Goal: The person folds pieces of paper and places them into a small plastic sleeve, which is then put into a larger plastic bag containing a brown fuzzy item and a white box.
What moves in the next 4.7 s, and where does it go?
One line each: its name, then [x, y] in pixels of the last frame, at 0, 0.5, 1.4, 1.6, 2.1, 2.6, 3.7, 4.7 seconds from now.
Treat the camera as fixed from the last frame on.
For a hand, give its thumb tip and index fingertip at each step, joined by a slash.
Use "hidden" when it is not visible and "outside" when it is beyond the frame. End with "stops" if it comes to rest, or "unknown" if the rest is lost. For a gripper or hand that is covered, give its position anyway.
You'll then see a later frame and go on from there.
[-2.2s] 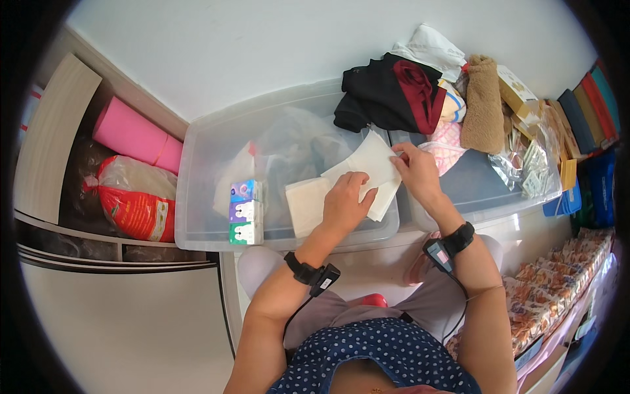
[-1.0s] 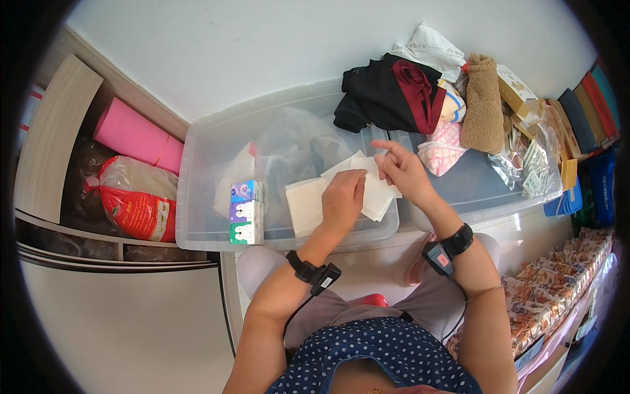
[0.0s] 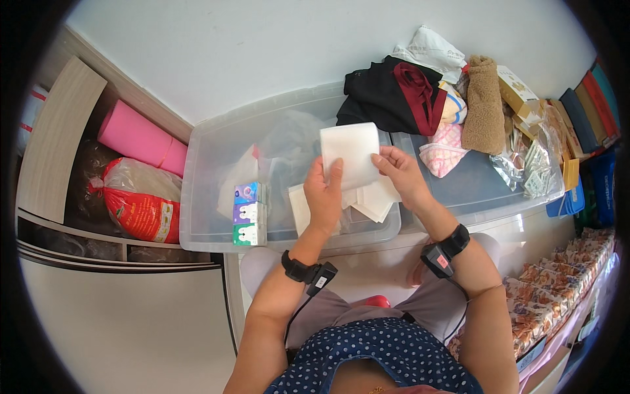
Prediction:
white folded tissue paper: [350, 155] [362, 165] [365, 173] [370, 168] [361, 177] [365, 181] [370, 206] [347, 194]
left hand: [339, 163]/[338, 158] [349, 168]/[348, 162] [346, 168]/[348, 166] [356, 170]/[359, 173] [364, 201]/[368, 191] [344, 173]/[343, 167] [340, 208]/[335, 208] [338, 223]/[333, 225]
right hand: [376, 156]/[369, 156] [378, 156]/[370, 161] [378, 159]/[372, 162] [383, 155]/[380, 157] [365, 202]/[357, 176] [380, 170]/[382, 167] [373, 189]/[377, 191] [353, 180]/[357, 183]

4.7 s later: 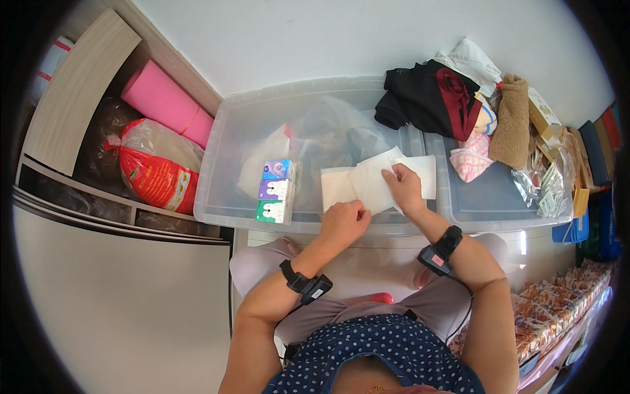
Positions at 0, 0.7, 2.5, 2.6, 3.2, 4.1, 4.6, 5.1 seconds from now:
white folded tissue paper: [421, 173] [421, 173] [414, 176] [415, 176] [419, 157] [409, 162] [406, 169] [409, 168]
left hand: [366, 212]/[360, 214] [370, 211]/[364, 211] [390, 192]/[383, 195] [391, 191]/[384, 194] [400, 186]/[396, 167] [390, 161]/[391, 152] [394, 164]/[396, 157] [388, 160]/[392, 153]
right hand: [383, 173]/[386, 176] [374, 181]/[380, 190] [432, 168]/[441, 158] [431, 170]/[441, 158] [436, 164]/[438, 153] [441, 151]/[425, 155] [417, 171]/[417, 174] [420, 166]/[420, 164]

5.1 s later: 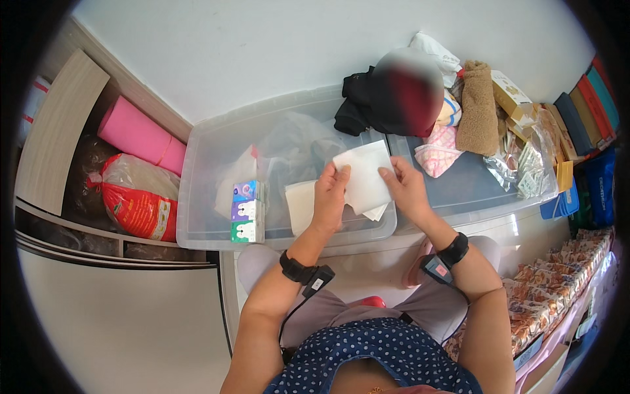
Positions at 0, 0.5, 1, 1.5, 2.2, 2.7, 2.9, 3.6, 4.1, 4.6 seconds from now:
white folded tissue paper: [364, 175] [367, 188] [354, 206] [339, 197] [337, 194] [334, 199] [331, 201] [331, 204] [321, 203] [308, 204]
left hand: [348, 169]/[351, 161] [339, 209]/[327, 191] [321, 210]/[316, 196] [323, 221]/[316, 219] [330, 225]/[326, 228] [330, 221]/[325, 225] [327, 219]/[323, 224] [336, 227]/[332, 229] [334, 226]/[330, 228] unknown
right hand: [382, 169]/[383, 167] [380, 178]/[378, 175] [362, 197]/[360, 193] [349, 188]/[351, 180] [345, 185]/[346, 180] [344, 191]/[347, 181] [343, 198]/[344, 185] [338, 194]/[340, 194] [339, 191]/[343, 194] [328, 195]/[332, 200]

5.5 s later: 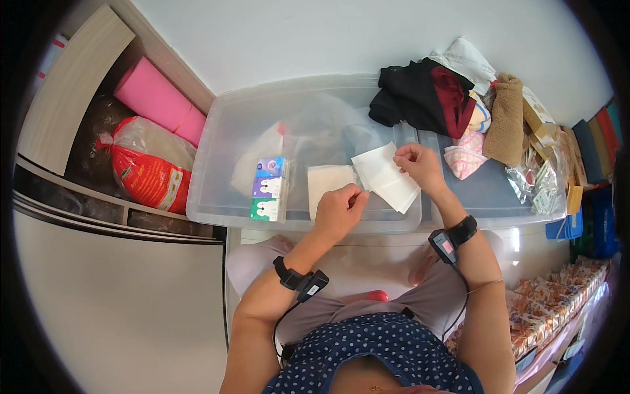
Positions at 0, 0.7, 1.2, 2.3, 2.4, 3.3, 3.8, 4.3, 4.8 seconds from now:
white folded tissue paper: [378, 166] [379, 164] [404, 160] [400, 162] [402, 167] [398, 187] [371, 200] [360, 187] [352, 186]
left hand: [366, 194]/[359, 199] [383, 186]/[375, 190] [384, 170]/[376, 158] [391, 161]/[393, 156] [393, 163]/[394, 157] [362, 203]/[346, 198] [351, 200]/[346, 200] [348, 212]/[342, 214] [355, 213]/[347, 215]
right hand: [395, 160]/[396, 159] [403, 172]/[405, 157] [425, 154]/[428, 156] [420, 159]/[412, 158] [416, 164]/[411, 160] [406, 181]/[404, 168] [377, 192]/[374, 180] [369, 181]/[372, 168] [363, 181]/[367, 170]

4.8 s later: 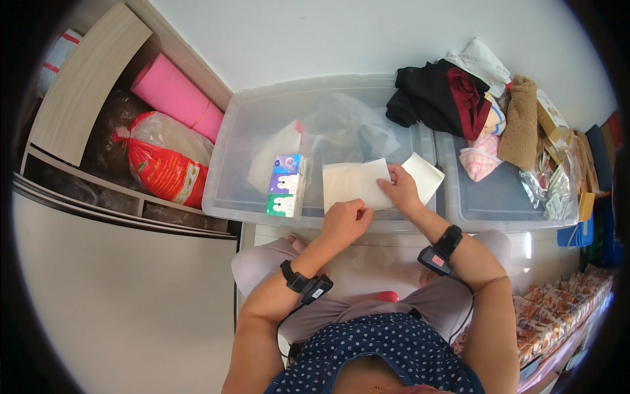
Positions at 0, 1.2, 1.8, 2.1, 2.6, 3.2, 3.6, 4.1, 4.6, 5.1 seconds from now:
white folded tissue paper: [368, 185] [349, 187] [344, 186] hidden hidden hidden hidden hidden hidden hidden
white folded tissue paper: [424, 176] [424, 176] [424, 176] [424, 176] [412, 181] [414, 177] [427, 158] [416, 174] stops
left hand: [370, 211]/[363, 213] [371, 212]/[365, 213] [373, 214]/[367, 215] [379, 203]/[371, 206] [398, 200]/[389, 203] [402, 182]/[395, 187] [400, 171]/[396, 171] [394, 205]/[402, 185] [392, 200]/[396, 190] [388, 199]/[396, 192]
right hand: [379, 180]/[383, 170] [372, 186]/[373, 189] [369, 186]/[368, 186] [384, 178]/[384, 177] [433, 186]/[422, 172] [432, 191]/[430, 188] [439, 175]/[436, 172] [434, 178]/[431, 174] [426, 188]/[422, 182] [424, 191]/[421, 183]

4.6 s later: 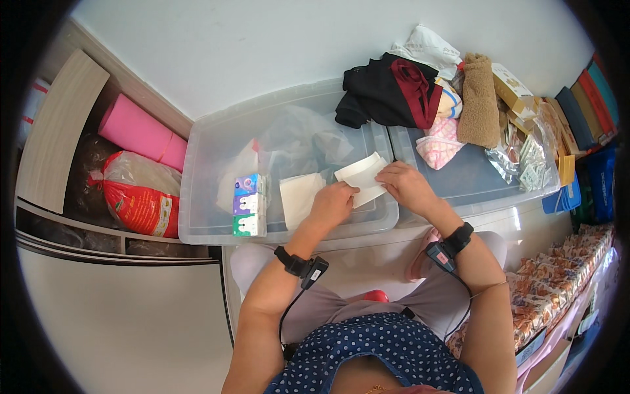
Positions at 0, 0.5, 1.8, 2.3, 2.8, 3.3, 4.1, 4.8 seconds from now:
white folded tissue paper: [364, 176] [364, 176] [355, 176] [353, 185] [364, 180] [352, 197] [333, 189] [320, 196]
left hand: [354, 203]/[358, 192] [350, 202]/[357, 194] [350, 172]/[350, 163] [347, 170]/[352, 162] [330, 178]/[317, 172] [321, 199]/[316, 200] [329, 212]/[326, 213] [328, 211]/[326, 211]
right hand: [386, 186]/[381, 180] [385, 188]/[381, 181] [368, 183]/[362, 176] [366, 179]/[361, 182] [375, 169]/[373, 173] [359, 185]/[364, 191] [344, 180]/[351, 189] [338, 195]/[343, 204]

